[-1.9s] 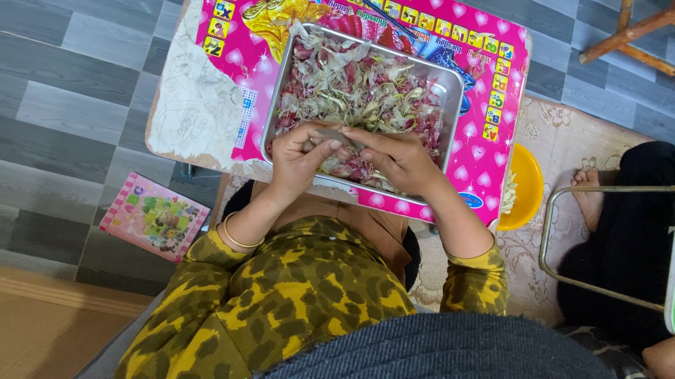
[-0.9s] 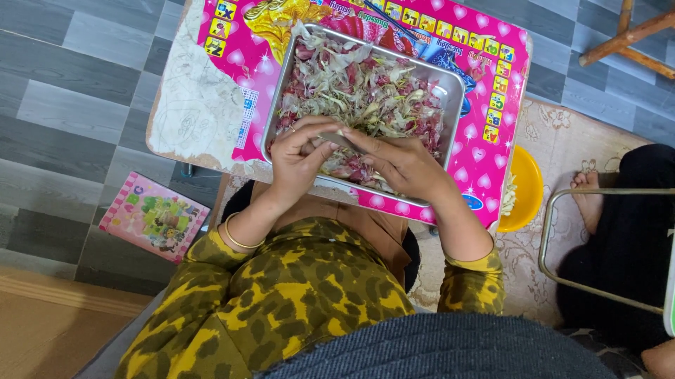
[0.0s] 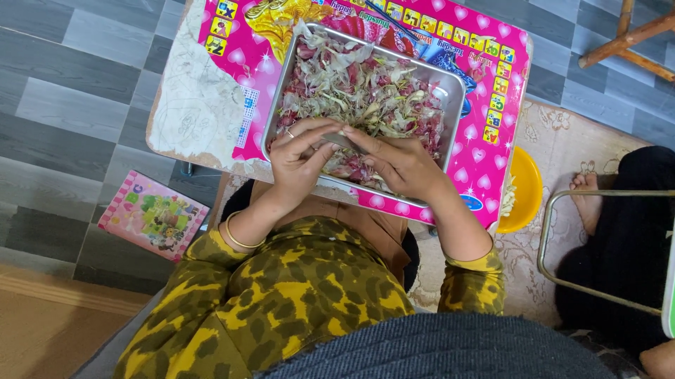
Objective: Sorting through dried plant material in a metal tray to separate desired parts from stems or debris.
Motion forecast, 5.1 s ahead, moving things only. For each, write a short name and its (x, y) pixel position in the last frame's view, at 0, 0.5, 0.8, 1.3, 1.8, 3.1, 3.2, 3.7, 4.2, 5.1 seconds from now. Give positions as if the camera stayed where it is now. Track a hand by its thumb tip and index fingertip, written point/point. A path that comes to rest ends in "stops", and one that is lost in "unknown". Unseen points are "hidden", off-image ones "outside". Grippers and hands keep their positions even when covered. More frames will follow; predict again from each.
small knife with yellow handle: (356, 146) (379, 133) (405, 114) (367, 142) (354, 143) (374, 146) (371, 144) (371, 145) (368, 142) (364, 137)
sprouted garlic clove: (320, 142) (337, 134) (319, 124) (327, 123) (325, 131) (343, 129) (342, 134) (341, 125) (339, 128) (342, 133)
left hand: (340, 141)/(340, 128) (344, 144)/(335, 119) (319, 125)/(327, 115) (325, 128)/(325, 112) (338, 134)/(335, 112) (342, 144)/(343, 118) (342, 146)/(346, 121) (331, 138)/(341, 114) (325, 141)/(340, 115) (338, 140)/(345, 129)
right hand: (369, 157)/(348, 135) (383, 140)/(368, 114) (405, 113)/(401, 88) (372, 150)/(359, 121) (359, 152)/(347, 109) (365, 154)/(352, 105) (371, 150)/(354, 110) (367, 151)/(358, 103) (384, 140)/(367, 102) (370, 147)/(363, 111)

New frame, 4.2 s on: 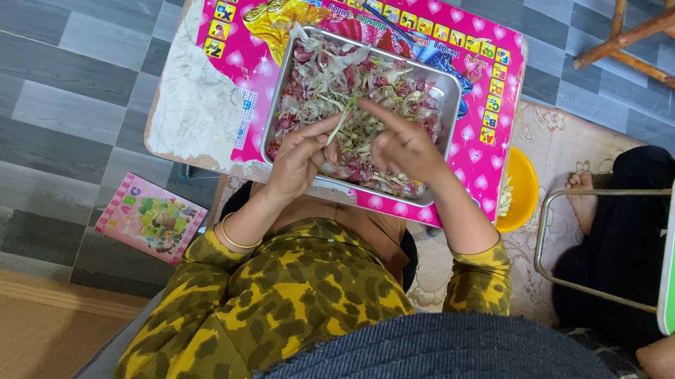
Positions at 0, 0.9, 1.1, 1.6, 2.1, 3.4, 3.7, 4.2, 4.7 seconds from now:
small knife with yellow handle: (366, 142) (362, 137) (366, 138) (370, 137) (362, 147) (345, 139) (368, 131) (370, 131) (355, 136)
sprouted garlic clove: (336, 128) (339, 133) (338, 134) (340, 136) (339, 127) (323, 120) (335, 126) (340, 130) (335, 126)
left hand: (323, 141)/(338, 115) (336, 140)/(343, 129) (338, 139)/(342, 131) (337, 145)/(343, 134) (331, 149)/(343, 118) (316, 140)/(323, 111) (334, 133)/(343, 105) (341, 136)/(350, 114) (337, 134)/(346, 108)
right hand: (381, 139)/(365, 102) (368, 147)/(361, 111) (364, 147)/(361, 105) (373, 148)/(368, 102) (357, 156)/(360, 113) (353, 151)/(335, 131) (374, 141)/(364, 113) (378, 142)/(362, 114) (371, 147)/(351, 128)

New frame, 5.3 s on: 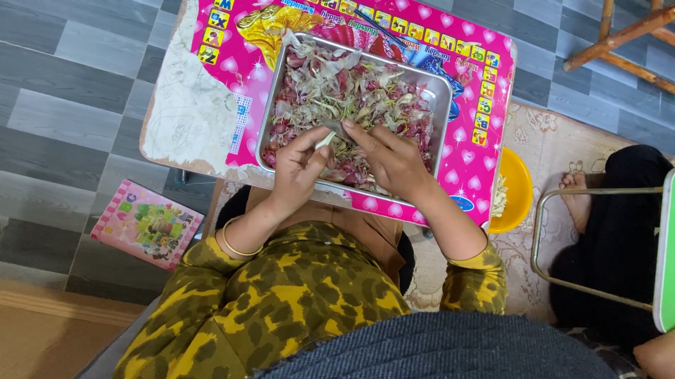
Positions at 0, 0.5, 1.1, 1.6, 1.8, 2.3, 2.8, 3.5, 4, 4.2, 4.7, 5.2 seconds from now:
small knife with yellow handle: (351, 139) (346, 144) (351, 149) (353, 150) (353, 146) (350, 143) (353, 159) (338, 150) (396, 120) (354, 150) (364, 143) (372, 138)
sprouted garlic clove: (325, 141) (328, 130) (334, 135) (338, 130) (333, 135) (330, 142) (332, 135) stops
right hand: (364, 150)/(347, 127) (368, 155)/(346, 136) (352, 160)/(337, 129) (353, 162)/(346, 124) (361, 158)/(355, 117) (357, 153)/(342, 130) (356, 168)/(353, 128) (358, 157)/(338, 143) (396, 131)/(395, 84) (352, 159)/(373, 94) (360, 147)/(353, 104) (371, 148)/(355, 116)

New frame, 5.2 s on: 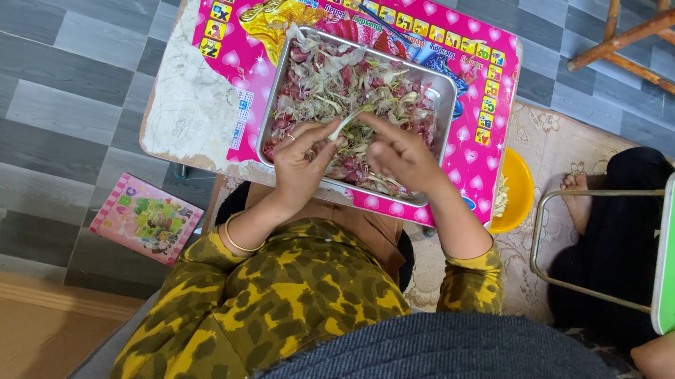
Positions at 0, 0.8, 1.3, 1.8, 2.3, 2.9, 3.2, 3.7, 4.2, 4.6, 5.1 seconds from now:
small knife with yellow handle: (378, 137) (377, 130) (378, 132) (377, 131) (358, 144) (362, 144) (365, 141) (360, 148) (361, 155) (354, 147) (405, 112)
left hand: (340, 141)/(339, 123) (348, 146)/(346, 120) (330, 129)/(338, 120) (334, 137)/(346, 134) (343, 141)/(344, 131) (344, 141)/(346, 131) (339, 135)/(344, 124) (333, 136)/(339, 125) (338, 150)/(343, 135) (335, 142)/(342, 128) (330, 137)/(338, 125)
right hand: (376, 147)/(360, 114) (385, 137)/(369, 111) (385, 141)/(370, 115) (386, 133)/(370, 110) (358, 149)/(344, 117) (370, 151)/(354, 127) (371, 145)/(355, 120) (361, 157)/(358, 115) (364, 163)/(353, 129) (364, 155)/(345, 135) (411, 99)/(416, 66)

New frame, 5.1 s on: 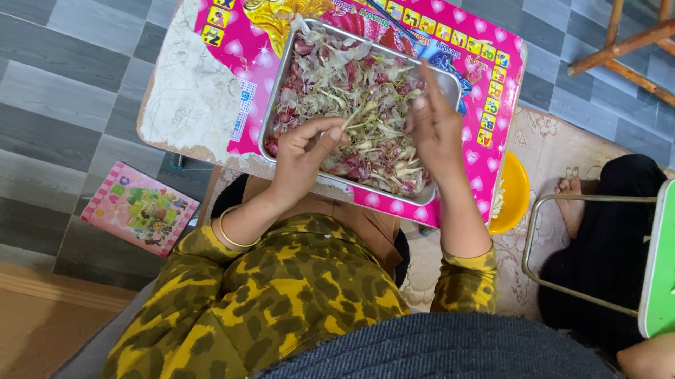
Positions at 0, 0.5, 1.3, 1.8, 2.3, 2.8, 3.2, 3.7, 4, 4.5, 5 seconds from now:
small knife with yellow handle: (413, 111) (372, 143) (408, 120) (387, 130) (389, 131) (387, 142) (409, 117) (376, 136) (416, 116) (394, 129) (391, 124)
sprouted garlic clove: (346, 124) (350, 131) (348, 126) (340, 121) (356, 123) (355, 138) (348, 126) (348, 126) (343, 122) (345, 127) (338, 116)
left hand: (337, 133)/(346, 121) (344, 138)/(355, 131) (337, 133)/(350, 128) (339, 129)/(338, 112) (330, 119)/(335, 118) (336, 122)/(362, 123) (337, 131)/(346, 124) (339, 132)/(345, 123) (331, 131)/(344, 112) (332, 139)/(352, 113) (327, 126)/(343, 109)
right hand: (420, 98)/(427, 64) (371, 151)/(353, 113) (417, 119)/(408, 86) (388, 143)/(372, 105) (399, 133)/(382, 105) (396, 144)/(375, 117) (417, 117)/(406, 80) (376, 140)/(357, 111) (424, 113)/(416, 71) (390, 126)/(377, 96) (397, 124)/(387, 106)

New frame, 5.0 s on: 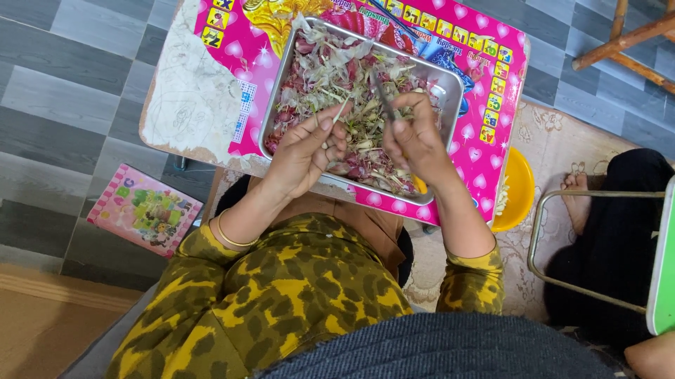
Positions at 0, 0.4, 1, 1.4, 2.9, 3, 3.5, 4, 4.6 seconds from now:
small knife with yellow handle: (392, 121) (374, 132) (385, 129) (390, 134) (420, 113) (427, 122) (500, 98) (502, 60) (485, 98)
sprouted garlic clove: (339, 115) (341, 119) (356, 128) (354, 123) (350, 125) (344, 120) (339, 116) (342, 120) (347, 113)
left hand: (328, 125)/(344, 107) (333, 129)/(350, 111) (346, 138)/(355, 124) (346, 136)/(349, 113) (339, 136)/(352, 122) (334, 131)/(344, 115) (332, 127)/(342, 105) (336, 127)/(351, 122) (342, 125)/(347, 112)
right hand: (398, 121)/(388, 103) (379, 134)/(360, 103) (391, 131)/(371, 107) (392, 138)/(369, 113) (422, 112)/(405, 80) (423, 115)/(414, 82) (501, 83)/(501, 90) (507, 46)/(497, 50) (461, 92)/(453, 86)

